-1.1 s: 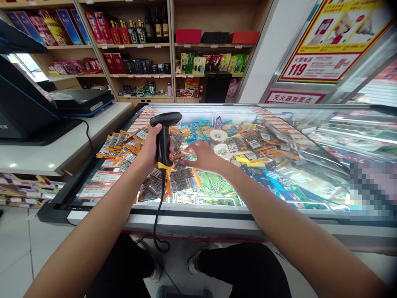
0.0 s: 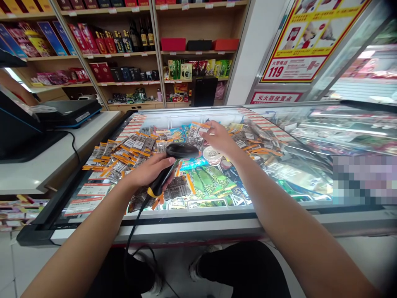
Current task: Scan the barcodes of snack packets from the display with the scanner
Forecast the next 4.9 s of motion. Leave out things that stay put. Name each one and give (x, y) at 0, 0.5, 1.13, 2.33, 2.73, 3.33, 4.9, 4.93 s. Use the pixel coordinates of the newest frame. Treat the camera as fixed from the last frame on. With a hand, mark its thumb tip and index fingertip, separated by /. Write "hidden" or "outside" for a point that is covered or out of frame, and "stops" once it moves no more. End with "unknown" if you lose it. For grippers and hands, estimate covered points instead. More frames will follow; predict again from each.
black and yellow barcode scanner: (172, 161) (151, 141) (152, 141) (164, 150) (156, 144) (149, 138) (157, 145) (157, 146)
orange-edged snack packet: (179, 187) (179, 187) hidden (196, 133) hidden hidden hidden hidden
orange-edged snack packet: hidden (169, 168) (169, 168) hidden hidden (167, 157) (236, 133) (235, 133)
left hand: (178, 158)/(171, 170) (148, 130)/(158, 142) (151, 130)/(160, 143) (163, 144)/(173, 156) (154, 135)/(163, 147) (146, 127)/(157, 141) (157, 137)/(163, 151) (157, 137)/(163, 150)
right hand: (200, 132)/(201, 126) (194, 148)/(193, 147) unknown

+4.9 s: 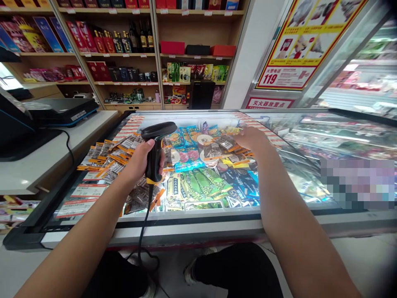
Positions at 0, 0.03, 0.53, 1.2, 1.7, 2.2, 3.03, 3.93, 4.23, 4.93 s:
black and yellow barcode scanner: (156, 147) (156, 147) (144, 139) (161, 151) (157, 148) (150, 143) (158, 150) (173, 166) (172, 163) (151, 143)
orange-edged snack packet: hidden hidden (166, 157) (189, 140) (195, 130) (243, 126) hidden hidden hidden hidden
orange-edged snack packet: hidden hidden hidden hidden hidden hidden hidden (203, 139) (204, 137) (210, 152)
left hand: (156, 139)/(162, 152) (156, 139)/(162, 152) (141, 127)/(151, 139) (165, 145)/(163, 157) (158, 140)/(163, 152) (148, 133)/(157, 146) (160, 139)/(163, 155) (176, 158)/(179, 175) (173, 157)/(180, 167) (149, 130)/(156, 147)
right hand: (237, 137)/(239, 140) (235, 135)/(237, 137) (164, 159)/(172, 162) (188, 144)/(194, 146) (198, 135)/(203, 138) (233, 128)/(230, 125) unknown

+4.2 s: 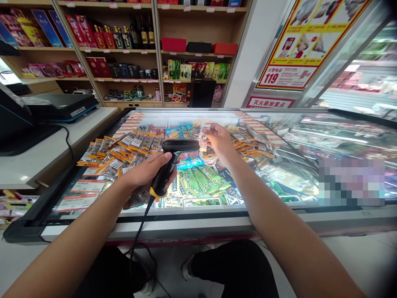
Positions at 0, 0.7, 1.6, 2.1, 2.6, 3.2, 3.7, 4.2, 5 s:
black and yellow barcode scanner: (171, 160) (150, 139) (107, 141) (154, 196) (156, 196) (114, 198) (101, 182) (124, 182) (108, 180)
orange-edged snack packet: (203, 135) (209, 150) hidden hidden hidden hidden hidden hidden hidden
orange-edged snack packet: hidden hidden (165, 139) (190, 146) (186, 156) (217, 157) hidden hidden hidden
orange-edged snack packet: hidden hidden hidden hidden hidden hidden (157, 159) (172, 153) (194, 145)
left hand: (172, 153)/(179, 164) (148, 126)/(156, 144) (105, 130)/(120, 143) (157, 204)/(158, 208) (155, 203)/(164, 203) (111, 204)/(130, 195) (97, 179)/(113, 179) (119, 185)/(131, 190) (105, 181)/(119, 181)
right hand: (200, 128)/(205, 131) (222, 152)/(219, 155) (165, 136)/(171, 129) (190, 146)/(193, 139) (188, 156)/(188, 150) (221, 158)/(217, 152) (158, 168)/(155, 157) unknown

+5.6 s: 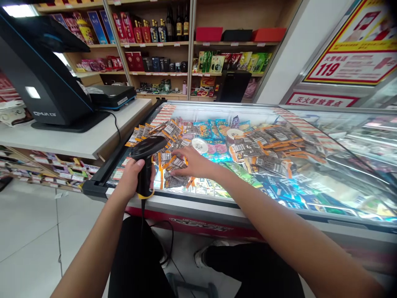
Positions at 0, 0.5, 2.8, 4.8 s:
black and yellow barcode scanner: (146, 160) (187, 161) (179, 162) (158, 159)
left hand: (145, 158)/(153, 161) (192, 163)/(186, 169) (182, 162)/(175, 171) (158, 158)/(161, 167)

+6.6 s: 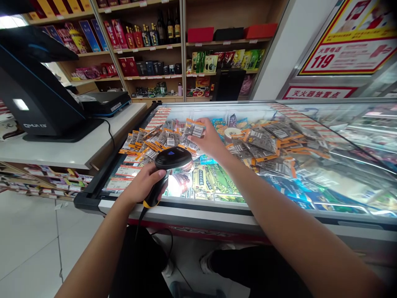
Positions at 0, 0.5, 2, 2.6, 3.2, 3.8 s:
black and yellow barcode scanner: (166, 168) (159, 166) (173, 139) (189, 153) (169, 141) (145, 128)
orange-edged snack packet: (193, 134) (230, 125) hidden hidden hidden hidden
left hand: (168, 171)/(165, 178) (161, 164)/(159, 175) (176, 130)/(179, 143) (193, 155)/(189, 163) (170, 134)/(178, 144) (140, 119)/(153, 130)
right hand: (189, 137)/(195, 125) (233, 115)/(229, 114) (210, 112)/(214, 113) (212, 112)/(215, 113) unknown

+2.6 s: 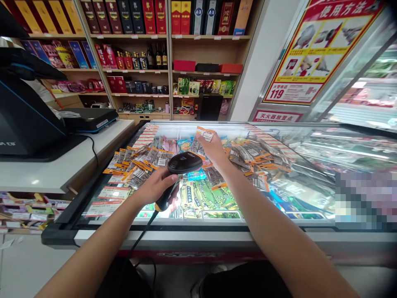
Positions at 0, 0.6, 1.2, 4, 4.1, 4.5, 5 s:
black and yellow barcode scanner: (177, 173) (158, 161) (134, 149) (122, 148) (125, 151) (155, 165) (164, 171)
orange-edged snack packet: hidden hidden hidden hidden (156, 154) (188, 144) (192, 145)
left hand: (181, 175)/(177, 182) (159, 156)/(166, 163) (130, 141)/(142, 149) (119, 137)/(126, 146) (124, 138)/(128, 146) (157, 162)/(158, 170) (164, 170)/(160, 183)

